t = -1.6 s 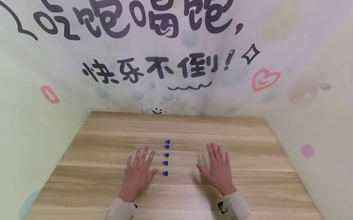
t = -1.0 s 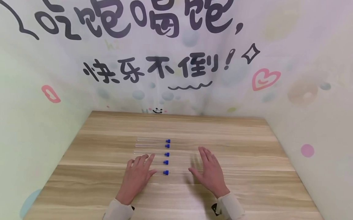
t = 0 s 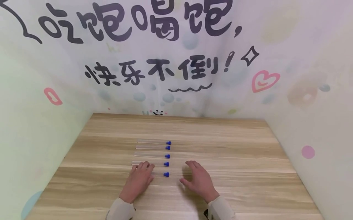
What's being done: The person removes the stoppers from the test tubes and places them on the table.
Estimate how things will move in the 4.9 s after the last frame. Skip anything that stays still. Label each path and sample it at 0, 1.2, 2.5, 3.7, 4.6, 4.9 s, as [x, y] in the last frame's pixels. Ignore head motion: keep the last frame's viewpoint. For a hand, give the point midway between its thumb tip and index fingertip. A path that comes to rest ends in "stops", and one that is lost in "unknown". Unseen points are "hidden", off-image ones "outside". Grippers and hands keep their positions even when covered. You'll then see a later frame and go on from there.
clear test tube: [148, 174] [148, 174] [156, 172] [161, 173] stops
blue stopper: [166, 175] [166, 175] [175, 172] [181, 174] [182, 172] [182, 171]
left hand: [153, 172] [154, 173] [158, 171] [164, 173] stops
right hand: [182, 171] [175, 173] [176, 173] [179, 175] stops

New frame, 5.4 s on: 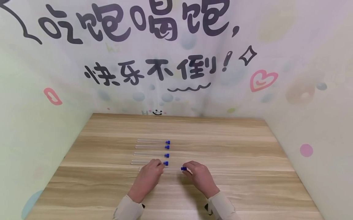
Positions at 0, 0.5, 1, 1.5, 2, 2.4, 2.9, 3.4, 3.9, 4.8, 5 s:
clear test tube: [160, 169] [153, 170] [149, 175] [146, 178] stops
blue stopper: [184, 169] [194, 168] [204, 171] [207, 176] stops
left hand: [163, 169] [157, 171] [151, 174] [150, 177] [150, 178] [150, 178] [153, 175] [153, 166] [153, 161] stops
right hand: [182, 170] [192, 169] [202, 172] [205, 178] [205, 181] [204, 180] [204, 171] [202, 163] [196, 161] [182, 161] [181, 161]

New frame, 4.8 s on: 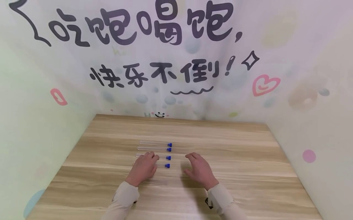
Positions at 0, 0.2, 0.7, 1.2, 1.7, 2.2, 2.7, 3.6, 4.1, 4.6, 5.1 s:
clear test tube: [150, 165] [150, 165] [150, 165] [150, 165] [154, 165] [157, 166] [162, 166] [174, 168] stops
blue stopper: [167, 166] [167, 166] [167, 166] [167, 167] [171, 166] [174, 166] [180, 166] [192, 169] [194, 171] [195, 168] [192, 167]
left hand: [155, 162] [153, 163] [147, 164] [146, 164] [150, 164] [152, 164] [157, 164] [168, 167] stops
right hand: [184, 163] [183, 163] [180, 164] [176, 165] [175, 166] [174, 167] [179, 167] [191, 170] [193, 172] [195, 168] [193, 167]

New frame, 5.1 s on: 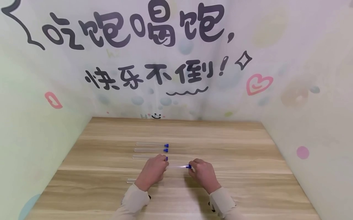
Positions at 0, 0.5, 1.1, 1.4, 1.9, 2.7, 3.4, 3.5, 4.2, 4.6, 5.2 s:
clear test tube: [170, 167] [170, 168] [169, 166] [169, 165] [166, 162] [155, 163] [150, 168] [150, 168] [149, 170] stops
blue stopper: [189, 167] [188, 166] [188, 168] [188, 165] [191, 162] [200, 161] [203, 165] [204, 166] [204, 169] stops
left hand: [163, 168] [163, 169] [161, 166] [161, 165] [162, 163] [152, 164] [146, 167] [145, 168] [143, 170] stops
right hand: [189, 167] [189, 167] [187, 168] [187, 165] [190, 163] [198, 162] [202, 166] [202, 167] [203, 170] stops

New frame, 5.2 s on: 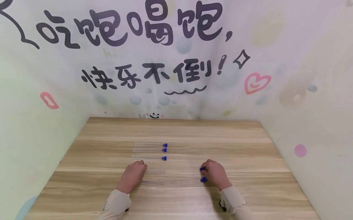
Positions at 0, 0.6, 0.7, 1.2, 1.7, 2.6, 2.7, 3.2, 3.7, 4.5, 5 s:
clear test tube: [147, 158] [147, 158] [147, 158] [147, 158] [147, 158] [147, 158] [147, 158] [147, 158] [148, 159] [157, 157] [161, 158]
blue stopper: [164, 158] [164, 158] [164, 158] [164, 158] [164, 158] [164, 158] [164, 158] [164, 158] [164, 159] [174, 157] [179, 159]
left hand: [142, 171] [144, 169] [145, 167] [145, 159] [147, 153] [144, 156] [143, 156] [142, 156] [143, 156] [151, 157] [156, 157]
right hand: [201, 170] [201, 167] [200, 165] [200, 156] [191, 151] [178, 154] [176, 155] [173, 157] [174, 157] [176, 158] [178, 159]

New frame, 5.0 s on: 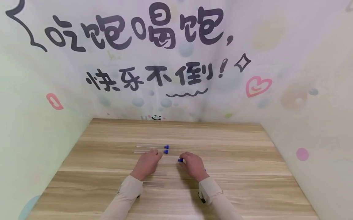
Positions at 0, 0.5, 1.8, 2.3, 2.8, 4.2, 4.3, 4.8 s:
clear test tube: [163, 159] [165, 161] [166, 158] [166, 158] [165, 158] [151, 159] [151, 160] [149, 163]
blue stopper: [180, 160] [183, 162] [185, 159] [186, 158] [186, 158] [202, 158] [202, 159] [203, 162]
left hand: [157, 158] [159, 160] [159, 158] [159, 159] [158, 159] [146, 159] [145, 160] [144, 162]
right hand: [179, 161] [182, 163] [183, 159] [184, 158] [184, 158] [201, 158] [201, 159] [202, 163]

